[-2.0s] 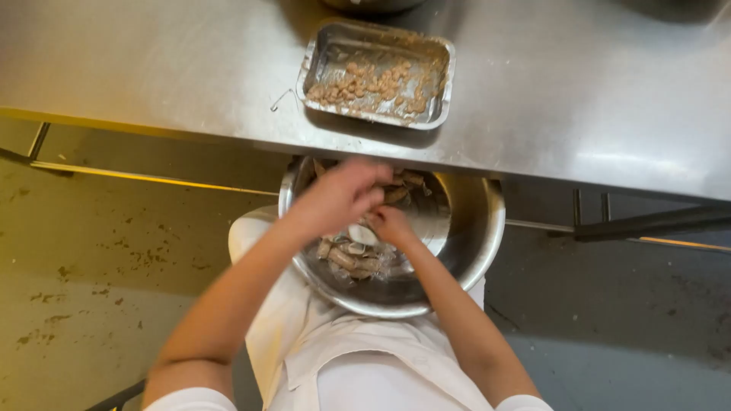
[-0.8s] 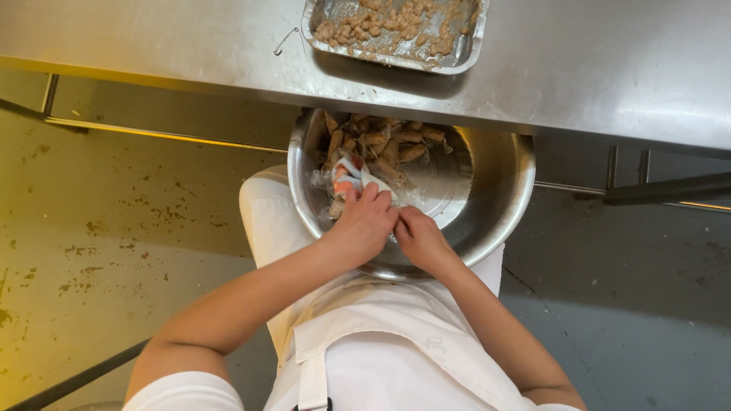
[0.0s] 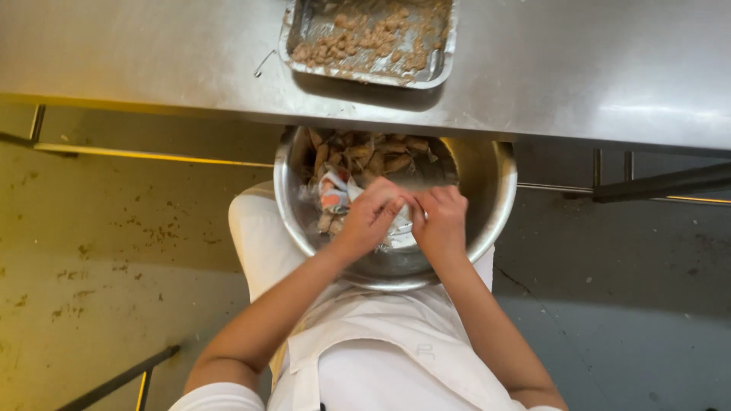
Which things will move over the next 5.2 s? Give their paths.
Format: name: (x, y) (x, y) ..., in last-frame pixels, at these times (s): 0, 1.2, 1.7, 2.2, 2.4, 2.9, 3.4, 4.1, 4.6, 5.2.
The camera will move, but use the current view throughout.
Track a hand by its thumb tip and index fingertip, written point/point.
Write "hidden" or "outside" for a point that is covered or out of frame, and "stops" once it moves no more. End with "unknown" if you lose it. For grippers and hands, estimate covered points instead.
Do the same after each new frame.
white cloth with orange print: (336, 192) (336, 192) (343, 206) (349, 220) (336, 206) (300, 194) stops
small sausage in clear plastic: hidden (382, 231) (386, 248) (374, 228) (351, 216) hidden hidden hidden hidden hidden
small sausage in clear plastic: hidden hidden hidden hidden hidden hidden (401, 212) (374, 234) (381, 234) (411, 213)
left hand: (407, 199)/(418, 198) (377, 233)/(380, 228) (355, 192)/(359, 188) (371, 209)/(376, 216) (336, 192)/(342, 200) (329, 89)/(333, 78) (388, 180)/(400, 177) (370, 179)/(382, 176) (327, 117)/(329, 120) (314, 115)/(294, 87)
right hand: (406, 197)/(411, 203) (384, 232)/(387, 224) (386, 229)/(380, 231) (383, 228)/(379, 231) (372, 237)/(366, 244) (386, 180)/(384, 161) (401, 192)/(392, 196) (383, 217)/(373, 222) (387, 216)/(379, 234) (405, 210)/(400, 209)

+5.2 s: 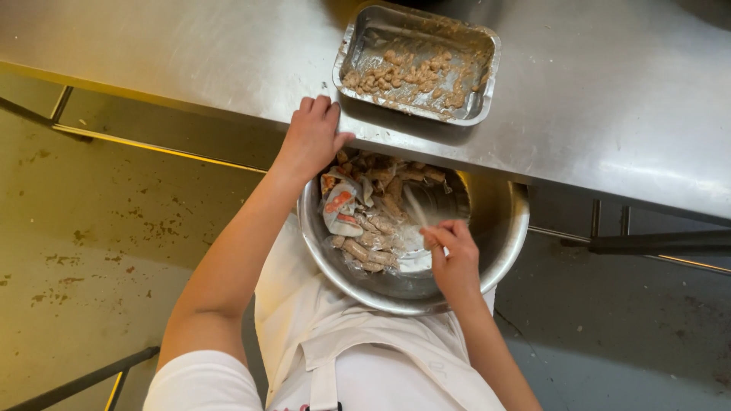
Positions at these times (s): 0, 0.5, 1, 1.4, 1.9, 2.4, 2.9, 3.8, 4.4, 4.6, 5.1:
white cloth with orange print: (340, 207) (340, 207) (340, 207) (340, 207) (340, 207) (340, 207) (340, 207) (382, 216) (360, 208) stops
small sausage in clear plastic: (432, 239) (425, 233) (432, 228) (415, 238) (403, 246) (399, 252) (393, 256) (382, 245) (375, 228) (394, 3) hidden
left hand: (350, 135)/(335, 108) (419, 198)/(422, 194) (333, 112)/(347, 110) (411, 228)/(406, 186) (406, 222)/(406, 234) (393, 249)/(396, 247) (389, 255)/(391, 248) (383, 229)/(386, 232) (377, 229)/(384, 220) (388, 64)/outside (413, 206)/(417, 205)
right hand: (426, 235)/(422, 233) (450, 212)/(439, 209) (432, 223)/(423, 225) (416, 228)/(414, 235) (419, 230)/(417, 229) (400, 248)/(398, 247) (394, 257)/(395, 249) (385, 245)/(381, 247) (419, 179)/(420, 168) (427, 181)/(427, 164) (419, 228)/(423, 220)

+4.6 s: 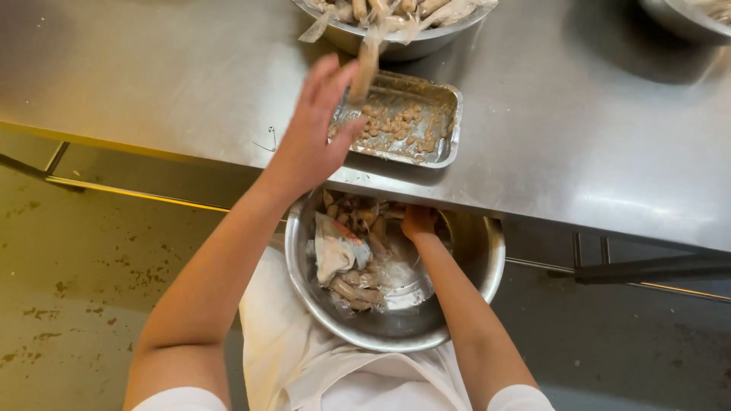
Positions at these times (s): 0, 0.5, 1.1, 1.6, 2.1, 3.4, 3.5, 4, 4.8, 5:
small sausage in clear plastic: hidden (405, 253) (388, 293) (391, 296) (466, 301) (381, 312) (384, 311) (394, 298) (391, 286) (392, 291)
left hand: (362, 120)/(357, 65) (396, 243)/(400, 241) (380, 224)/(383, 228) (385, 285)/(385, 282) (366, 153)/(382, 138) (362, 207)/(374, 185) (358, 182)/(376, 162) (331, 185)/(339, 172) (386, 296)/(386, 295) (389, 288)/(389, 288)
right hand: (411, 218)/(410, 203) (404, 264)/(407, 256) (396, 269)/(389, 278) (394, 286)/(391, 291) (467, 284)/(457, 296) (392, 290)/(387, 289) (399, 292)/(392, 293) (414, 290)/(408, 285) (404, 288)/(401, 280) (397, 286)/(394, 279)

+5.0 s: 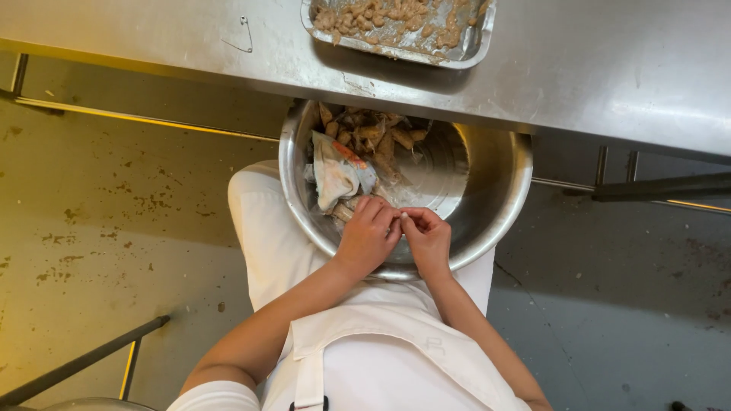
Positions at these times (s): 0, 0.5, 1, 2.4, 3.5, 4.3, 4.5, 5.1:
white cloth with orange print: (339, 171) (339, 171) (339, 171) (344, 187) (331, 180) stops
small sausage in clear plastic: hidden hidden hidden (384, 199) (403, 182) (400, 212) (416, 211) (462, 207)
left hand: (396, 219)/(396, 219) (386, 222)/(389, 217) (393, 195)/(392, 194) (367, 191)/(352, 145) (413, 158)/(427, 170) (392, 205)/(393, 193) (409, 203)/(400, 199) (357, 133)/(362, 100)
right hand: (404, 215)/(401, 208) (398, 221)/(403, 215) (400, 207)/(392, 204) (392, 185)/(382, 180) (408, 181)/(401, 157) (400, 197)/(395, 209) (416, 202)/(415, 208) (451, 189)/(449, 195)

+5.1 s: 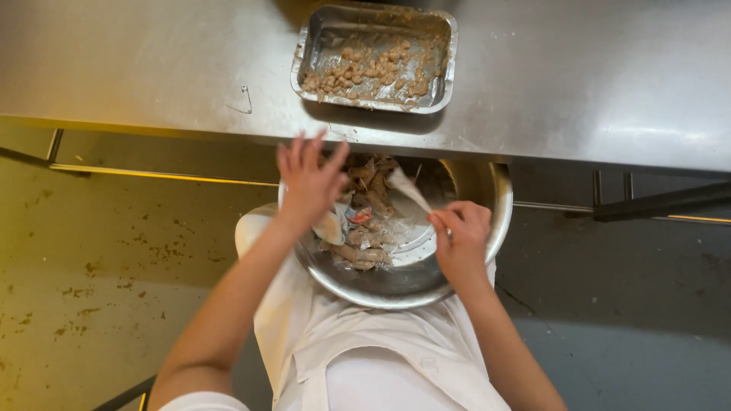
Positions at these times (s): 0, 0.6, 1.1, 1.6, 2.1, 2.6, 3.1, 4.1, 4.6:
white cloth with orange print: (337, 223) (337, 223) (337, 223) (337, 223) (326, 204) (353, 230) (309, 196) stops
small sausage in clear plastic: (444, 232) (377, 236) (387, 242) (380, 246) (395, 250) (369, 242) hidden hidden hidden
small sausage in clear plastic: hidden hidden hidden hidden hidden hidden hidden (377, 250) (387, 239)
left hand: (345, 169)/(348, 141) (379, 219)/(385, 221) (381, 244)/(380, 240) (376, 243)/(376, 239) (361, 225)/(362, 220) (360, 217)/(357, 219) (353, 110)/(349, 106) (352, 166)/(360, 182) (380, 230)/(377, 228)
right hand: (433, 215)/(432, 221) (385, 234)/(383, 228) (389, 236)/(388, 229) (387, 243)/(379, 236) (396, 234)/(388, 233) (376, 238)/(372, 242) (385, 173)/(390, 157) (383, 228)/(375, 233) (387, 226)/(381, 235)

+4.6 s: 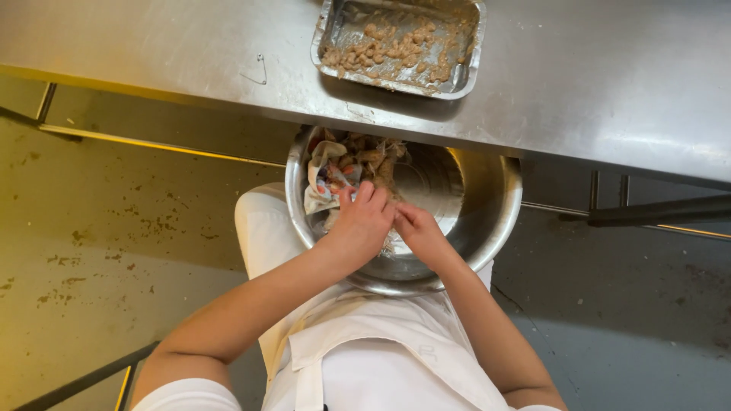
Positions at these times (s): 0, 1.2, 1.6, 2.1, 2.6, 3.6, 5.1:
white cloth with orange print: (328, 178) (328, 178) (328, 178) (328, 178) (328, 178) (338, 200) (332, 189)
small sausage in clear plastic: (394, 224) (398, 211) (400, 221) (386, 237) (393, 232) (369, 216) hidden
left hand: (388, 215)/(385, 212) (386, 185)/(393, 199) (393, 220)/(395, 210) (383, 230)/(383, 225) (393, 207)/(393, 203) (334, 204)/(314, 171) (397, 227)/(401, 210)
right hand: (394, 211)/(387, 220) (406, 188)/(400, 195) (405, 220)/(405, 216) (390, 229)/(391, 221) (395, 222)/(387, 218) (372, 197)/(365, 197) (420, 197)/(417, 197)

